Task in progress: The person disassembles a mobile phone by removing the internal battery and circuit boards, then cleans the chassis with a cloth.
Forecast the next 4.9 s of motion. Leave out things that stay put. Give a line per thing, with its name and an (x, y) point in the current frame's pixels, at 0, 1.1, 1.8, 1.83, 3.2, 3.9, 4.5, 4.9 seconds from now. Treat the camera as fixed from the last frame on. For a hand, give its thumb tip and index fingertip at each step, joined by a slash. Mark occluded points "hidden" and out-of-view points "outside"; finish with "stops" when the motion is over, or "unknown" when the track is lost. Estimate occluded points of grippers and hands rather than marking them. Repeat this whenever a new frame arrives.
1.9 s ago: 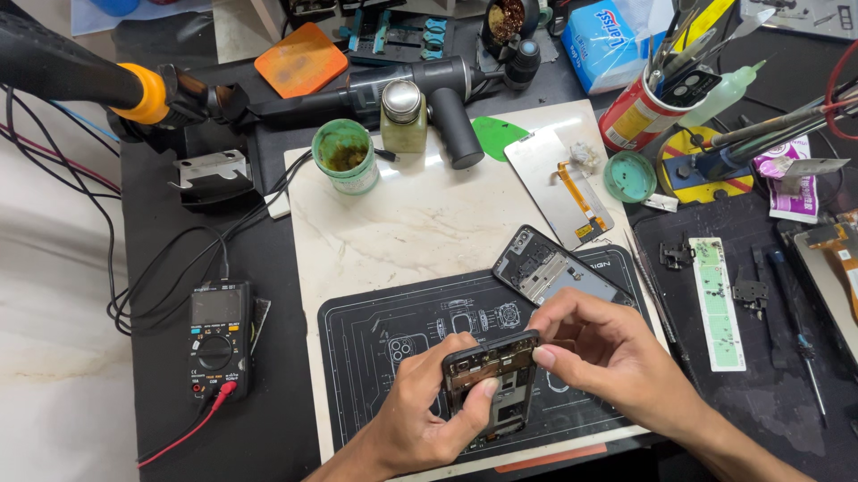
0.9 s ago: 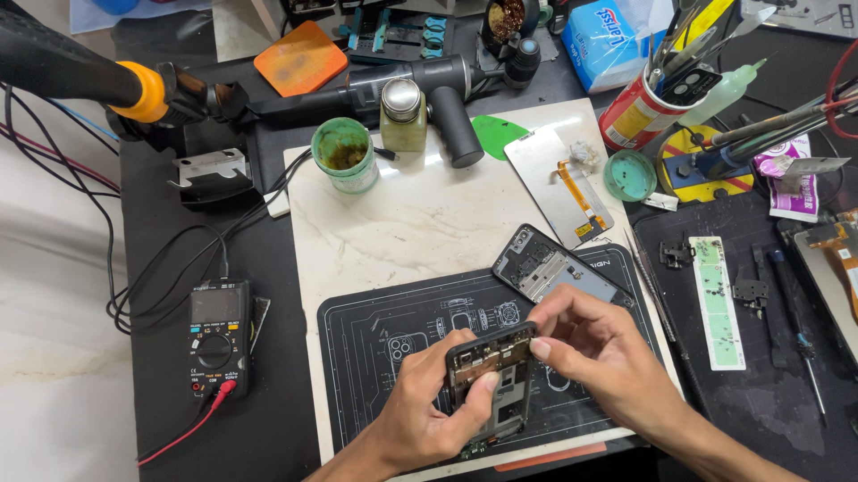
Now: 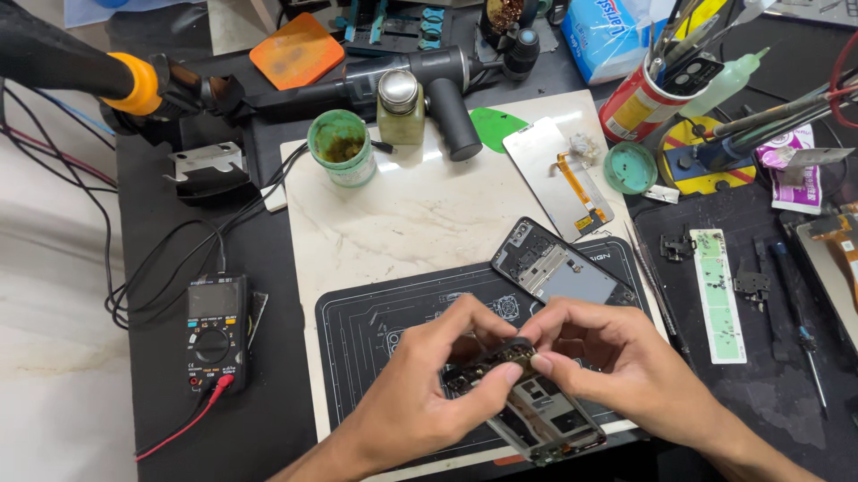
opened phone chassis with circuit boards: (530, 399) (537, 397) (538, 397) (538, 397) (551, 405) (551, 398) (542, 399) (541, 398)
left hand: (517, 374)/(509, 346) (529, 370)/(505, 354) (535, 366)/(514, 356) (534, 365)/(515, 356) (530, 380)/(552, 357) (537, 375)/(532, 338) (537, 379)/(523, 352) (536, 378)/(519, 357)
right hand: (544, 365)/(526, 356) (554, 379)/(530, 355) (551, 378)/(540, 356) (550, 376)/(540, 356) (574, 377)/(562, 344) (569, 384)/(558, 347) (560, 393)/(549, 359) (558, 390)/(548, 356)

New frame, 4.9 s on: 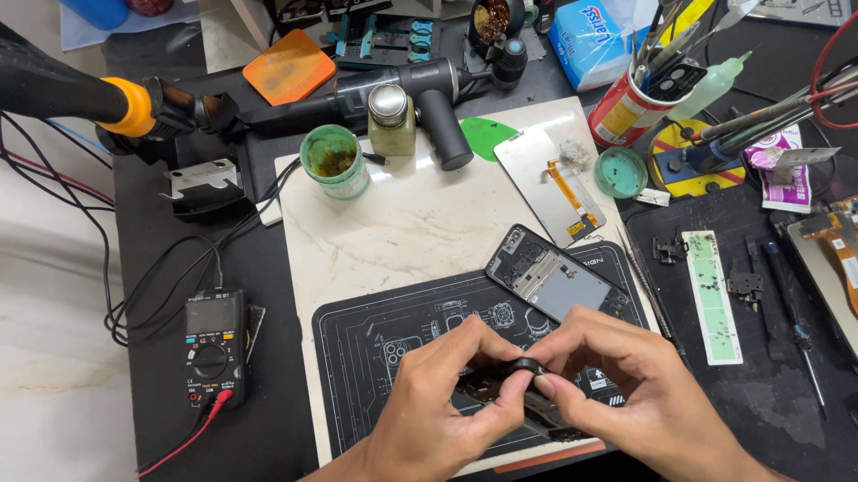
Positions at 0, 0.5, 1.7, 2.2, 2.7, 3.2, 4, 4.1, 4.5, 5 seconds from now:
opened phone chassis with circuit boards: (531, 403) (531, 401) (519, 390) (502, 350) (462, 309) (479, 336) (505, 347) stops
black phone back cover: (555, 278) (555, 278) (555, 278) (555, 278) (574, 283) (566, 286) (543, 268) stops
left hand: (525, 383)/(508, 363) (521, 374)/(499, 360) (507, 352)/(499, 329) (497, 302)/(493, 276) (442, 258)/(442, 245) (482, 291)/(479, 280) (522, 304)/(518, 292) stops
right hand: (549, 395)/(538, 362) (537, 380)/(528, 359) (533, 348)/(515, 335) (536, 291)/(525, 283) (561, 300)/(568, 256) (574, 282)/(577, 259) (563, 281)/(558, 281) (556, 289)/(553, 287) (544, 291)/(547, 282) (539, 295)/(538, 281)

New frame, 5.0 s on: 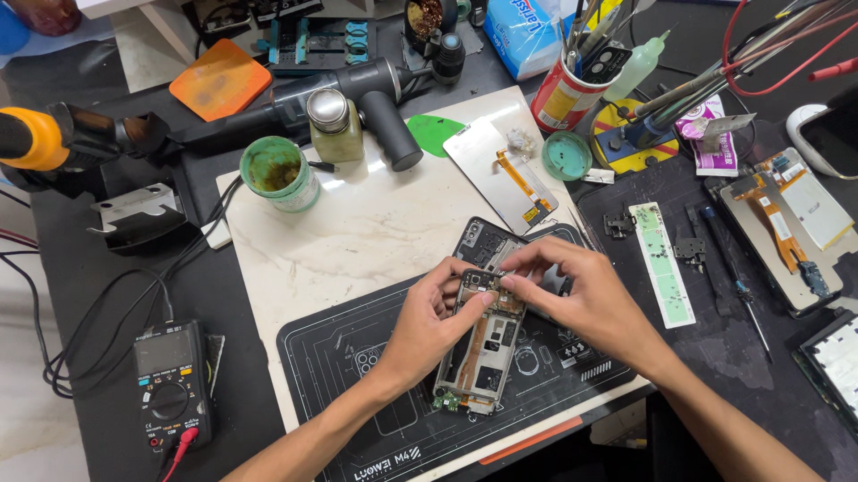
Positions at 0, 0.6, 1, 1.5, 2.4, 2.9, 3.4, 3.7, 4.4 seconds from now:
opened phone chassis with circuit boards: (479, 341) (477, 354) (474, 353) (471, 355) (470, 357) (470, 356) (481, 349) stops
tiny black camera module: hidden hidden hidden hidden hidden hidden (496, 281) (498, 280) (512, 274)
left hand: (491, 296)/(486, 287) (493, 306)/(493, 293) (494, 306)/(496, 295) (494, 306)/(497, 293) (499, 315)/(501, 297) (497, 311)/(495, 298) (486, 293)/(476, 284) stops
right hand: (510, 287)/(507, 273) (513, 294)/(515, 300) (518, 296)/(515, 300) (517, 294)/(514, 298) (520, 307)/(518, 300) (519, 304)/(516, 297) (503, 302)/(507, 284) (512, 296)/(514, 280) (524, 281)/(525, 265)

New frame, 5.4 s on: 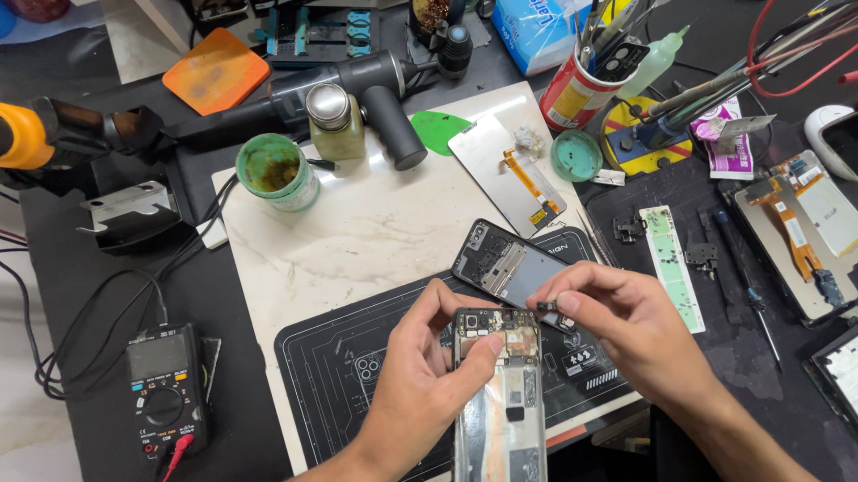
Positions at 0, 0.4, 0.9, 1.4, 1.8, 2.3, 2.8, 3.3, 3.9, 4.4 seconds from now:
opened phone chassis with circuit boards: (500, 406) (510, 406) (513, 412) (513, 412) (485, 403) (472, 395) (472, 394) (485, 403) (490, 412) (490, 399)
tiny black camera module: (547, 308) (526, 318) hidden hidden hidden hidden hidden hidden hidden hidden
left hand: (499, 339)/(477, 328) (503, 351)/(478, 336) (512, 365)/(477, 343) (508, 364)/(473, 345) (477, 337)/(460, 339) (469, 336)/(450, 338) (473, 321)/(459, 327) (498, 343)/(482, 345) (504, 359)/(486, 356) (494, 331)/(479, 335)
right hand: (560, 299)/(545, 304) (536, 335)/(543, 316) (530, 352)/(535, 330) (526, 353)/(525, 323) (492, 358)/(488, 321) (489, 358)/(482, 317) (507, 345)/(492, 312) (528, 344)/(514, 319) (525, 357)/(512, 342) (516, 340)/(517, 319)

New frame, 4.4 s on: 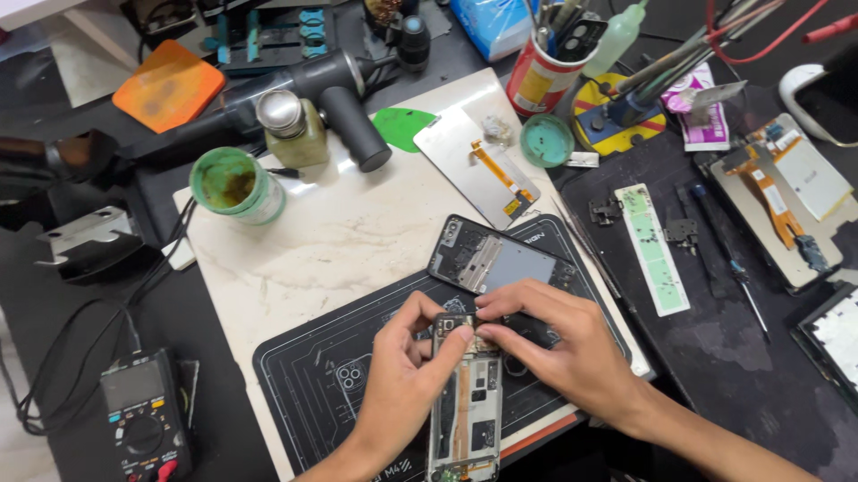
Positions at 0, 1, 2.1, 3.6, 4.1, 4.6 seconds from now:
opened phone chassis with circuit boards: (466, 399) (440, 387) (443, 382) (550, 354) (534, 340) (529, 317)
black and silver motherboard cover plate: (473, 256) (472, 260) (512, 212) stops
left hand: (466, 329)/(453, 335) (432, 335)/(419, 336) (437, 327)/(424, 330) (546, 308)/(541, 290) (517, 301)/(519, 281) (500, 287)/(512, 274)
right hand: (489, 336)/(488, 315) (494, 274)/(467, 240) (533, 227)/(527, 201) (717, 151)/(716, 139) (583, 260)/(588, 266) (560, 272)/(556, 269)

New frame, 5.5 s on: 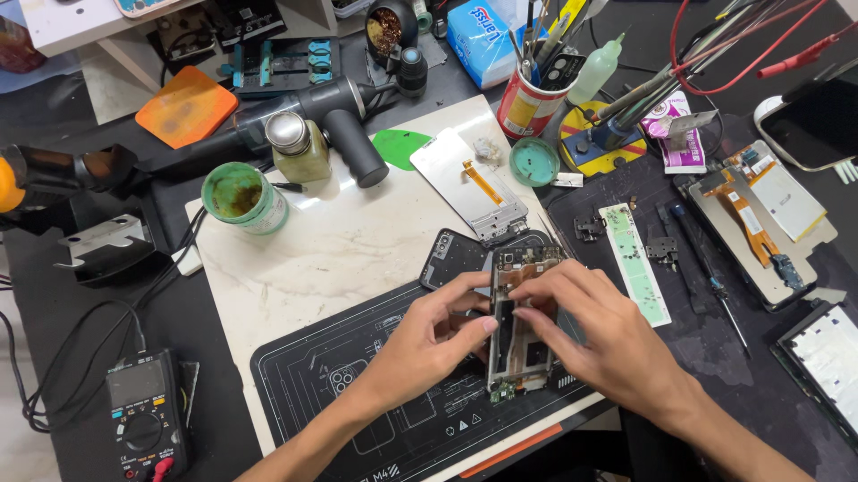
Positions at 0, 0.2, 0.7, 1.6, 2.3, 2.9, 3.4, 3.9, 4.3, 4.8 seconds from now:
opened phone chassis with circuit boards: (524, 323) (510, 315) (538, 331) (494, 345) (480, 332) (455, 317) (455, 320) (454, 328) (452, 326) (443, 321)
metal tweezers: (559, 237) (559, 237) (559, 237) (560, 242) (562, 248) (521, 264) (522, 266) (503, 283) (510, 284) (499, 288)
left hand: (493, 326)/(507, 286) (473, 305)/(485, 274) (514, 293)/(535, 278) (473, 358)/(484, 298) (460, 342)/(470, 291) (436, 318)/(447, 277) (436, 321)/(447, 279) (429, 325)/(449, 290) (433, 329)/(454, 292) (427, 321)/(445, 284)
right hand: (527, 323)/(522, 295) (532, 327)/(539, 313) (659, 219)/(663, 180) (548, 219)/(557, 210) (558, 261)/(566, 230) (550, 288)/(514, 246) (551, 293)/(510, 252) (557, 306)/(507, 274) (541, 310)/(513, 278) (530, 313)/(494, 285)

